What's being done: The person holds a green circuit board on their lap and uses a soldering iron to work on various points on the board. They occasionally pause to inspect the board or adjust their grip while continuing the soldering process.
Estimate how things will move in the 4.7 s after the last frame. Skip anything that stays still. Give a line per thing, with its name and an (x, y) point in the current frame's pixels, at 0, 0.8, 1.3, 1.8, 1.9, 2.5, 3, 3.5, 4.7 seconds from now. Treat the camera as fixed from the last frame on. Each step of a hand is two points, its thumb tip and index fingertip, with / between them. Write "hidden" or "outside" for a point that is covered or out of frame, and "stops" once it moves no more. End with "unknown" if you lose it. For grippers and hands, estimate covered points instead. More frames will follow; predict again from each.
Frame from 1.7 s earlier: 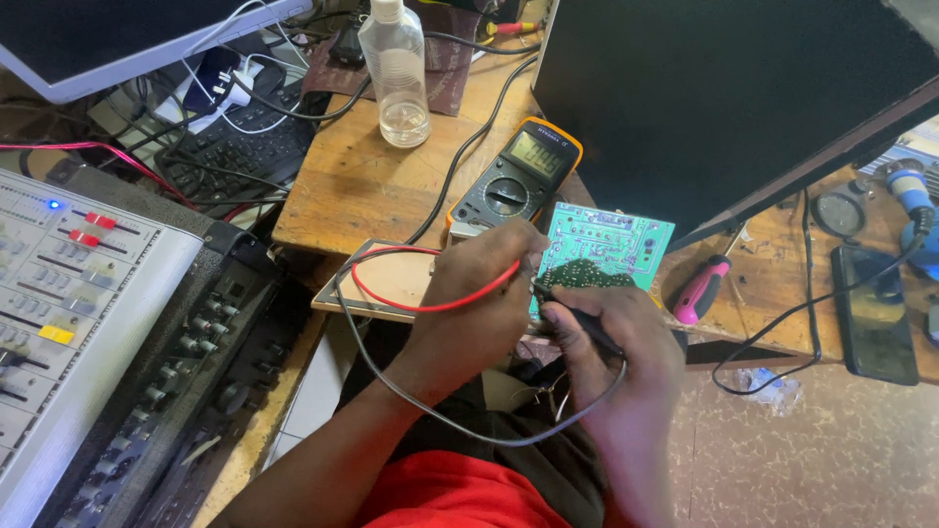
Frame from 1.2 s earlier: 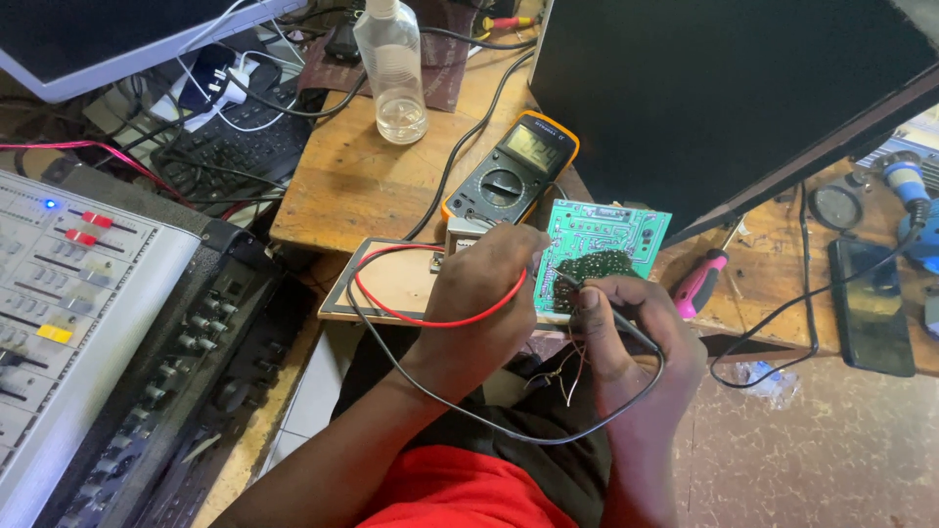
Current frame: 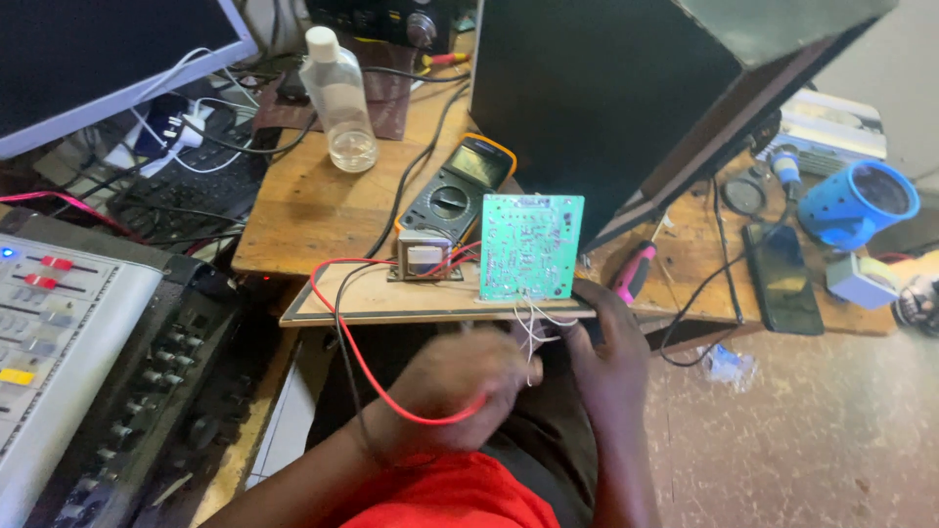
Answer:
blue and white soldering iron: (788, 172) (788, 172) (785, 197) (758, 365) (666, 345) (599, 317) (596, 318) (594, 328) (594, 331)
red multimeter probe with lead: (472, 408) (319, 269) stops
black multimeter probe with lead: (352, 389) (336, 312) (329, 281) stops
left hand: (519, 382)/(539, 378) (488, 339)/(483, 271) (505, 329)/(492, 258) (461, 318)/(466, 270) (460, 316)/(468, 268) (469, 308)/(471, 268) (477, 308)/(472, 268) stops
right hand: (564, 317)/(571, 289) (564, 337)/(568, 299) (768, 211)/(795, 175) (825, 411)/(799, 386) (739, 397)/(713, 350) (654, 349)/(637, 322) (652, 349)/(636, 323) (646, 362)/(639, 335) (652, 363)/(640, 336)

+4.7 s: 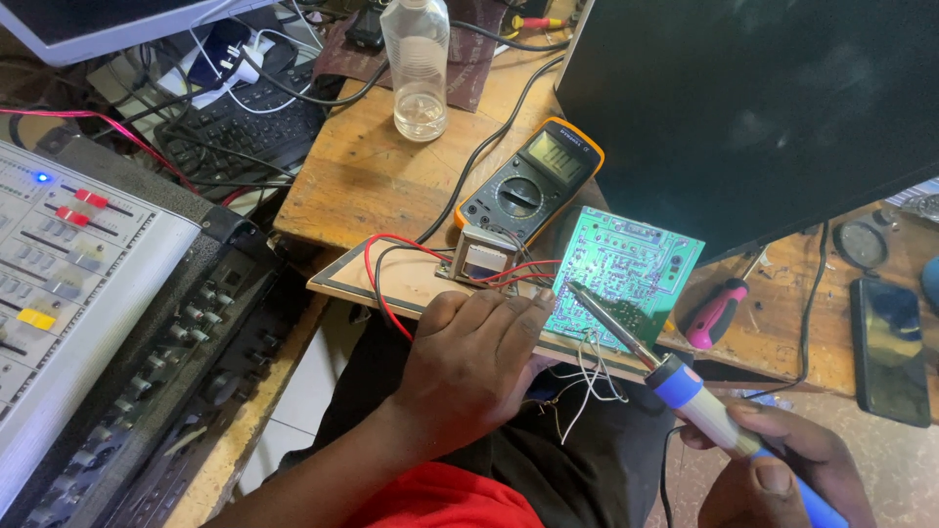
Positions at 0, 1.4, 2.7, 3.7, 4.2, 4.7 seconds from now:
blue and white soldering iron: (685, 395) (687, 400) (683, 405) (684, 410) (682, 403) (709, 408)
right hand: (763, 460)/(745, 414) (762, 459)/(747, 419) (757, 471)/(746, 426) (755, 481)/(745, 436) (751, 469)/(745, 424) (779, 470)/(767, 428)

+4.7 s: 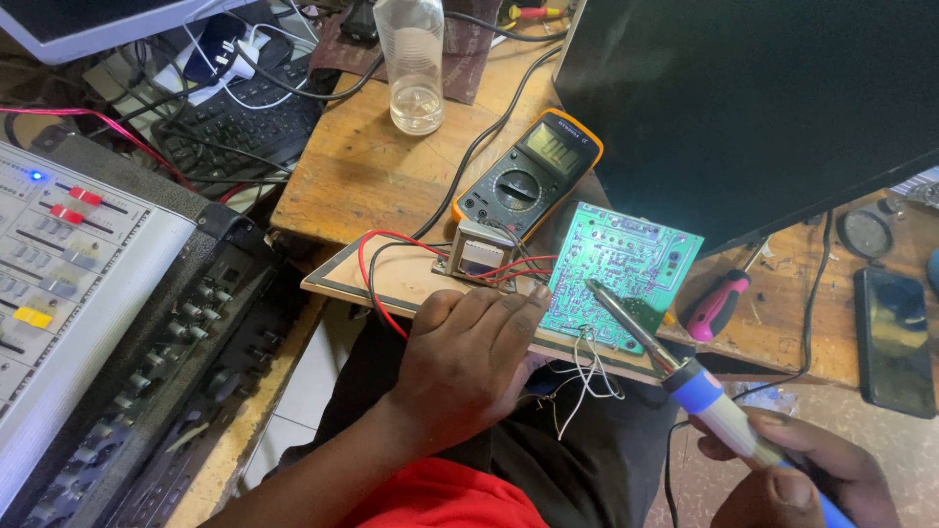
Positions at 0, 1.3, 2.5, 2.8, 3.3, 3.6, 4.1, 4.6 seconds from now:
blue and white soldering iron: (707, 402) (681, 406) (683, 409) (679, 406) (679, 403) (692, 405) (681, 403) (678, 403)
right hand: (779, 464)/(767, 422) (754, 473)/(741, 425) (759, 474)/(744, 429) (756, 469)/(738, 422) (752, 466)/(740, 423) (770, 471)/(755, 429) (760, 468)/(745, 421) (751, 467)/(744, 422)

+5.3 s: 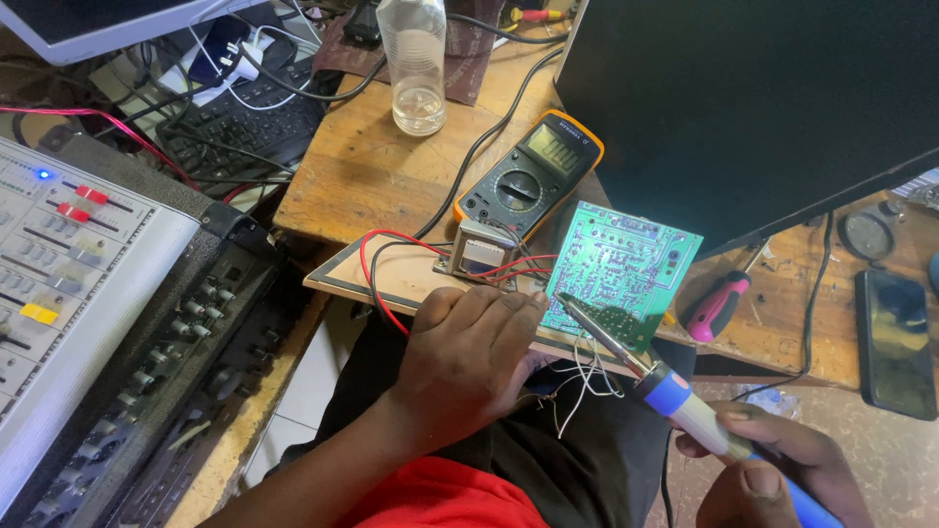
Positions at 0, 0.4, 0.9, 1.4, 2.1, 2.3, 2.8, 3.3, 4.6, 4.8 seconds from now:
green circuit board mounted on wooden panel: (619, 279) (621, 277) (621, 278) (621, 279) (621, 277) (620, 279) (619, 253) (618, 261) stops
blue and white soldering iron: (676, 402) (674, 409) (674, 409) (674, 411) (685, 416) (788, 458) (746, 413) (683, 395) stops
left hand: (536, 336)/(545, 300) (539, 334)/(546, 297) (531, 335)/(546, 297) (536, 334)/(546, 301) (539, 333)/(546, 300) (538, 335)/(544, 299) (536, 320)/(551, 282) (534, 312)/(546, 299) (530, 323)/(546, 301) (528, 323)/(545, 302)
right hand: (750, 465)/(740, 421) (750, 470)/(733, 433) (751, 476)/(735, 432) (748, 471)/(734, 437) (765, 481)/(757, 443) (856, 459)/(779, 445) (825, 457)/(756, 430) (766, 462)/(745, 419) (772, 445)/(745, 404) (772, 445)/(743, 403)

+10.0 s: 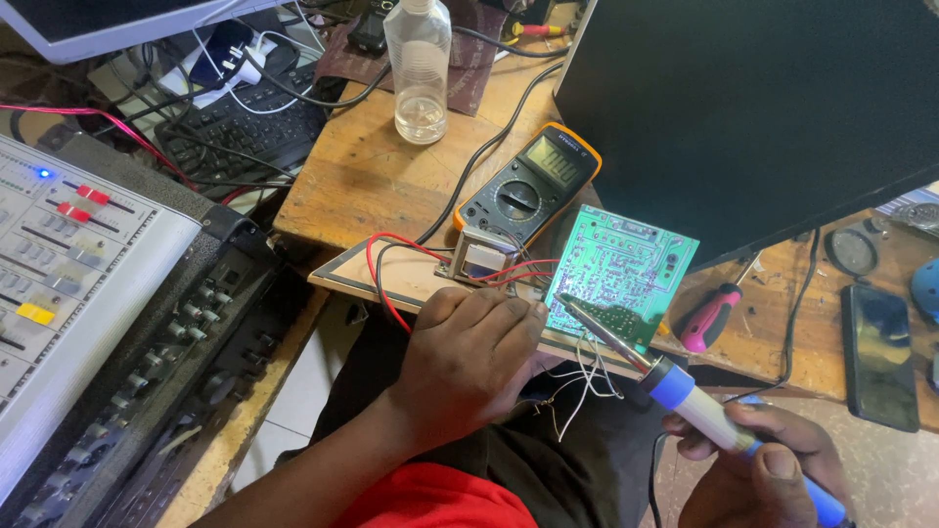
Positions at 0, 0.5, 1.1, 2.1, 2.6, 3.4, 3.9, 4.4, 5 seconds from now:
green circuit board mounted on wooden panel: (619, 280) (617, 284) (579, 259) (626, 280) (628, 279) (616, 301) (618, 308) (617, 316) (609, 335)
blue and white soldering iron: (681, 395) (717, 408) outside outside outside outside stops
left hand: (535, 335)/(545, 316) (536, 337)/(546, 318) (526, 326)/(517, 297) (575, 343)/(561, 310) (557, 347)/(556, 310) (539, 358)/(540, 326) (547, 368)/(541, 330) (547, 376)/(544, 337) (537, 390)/(536, 352)
right hand: (768, 457)/(738, 414) (816, 474)/(783, 425) outside outside outside (656, 389)/(681, 331) (667, 396)/(653, 323) (669, 401)/(660, 336) (652, 419)/(649, 344)

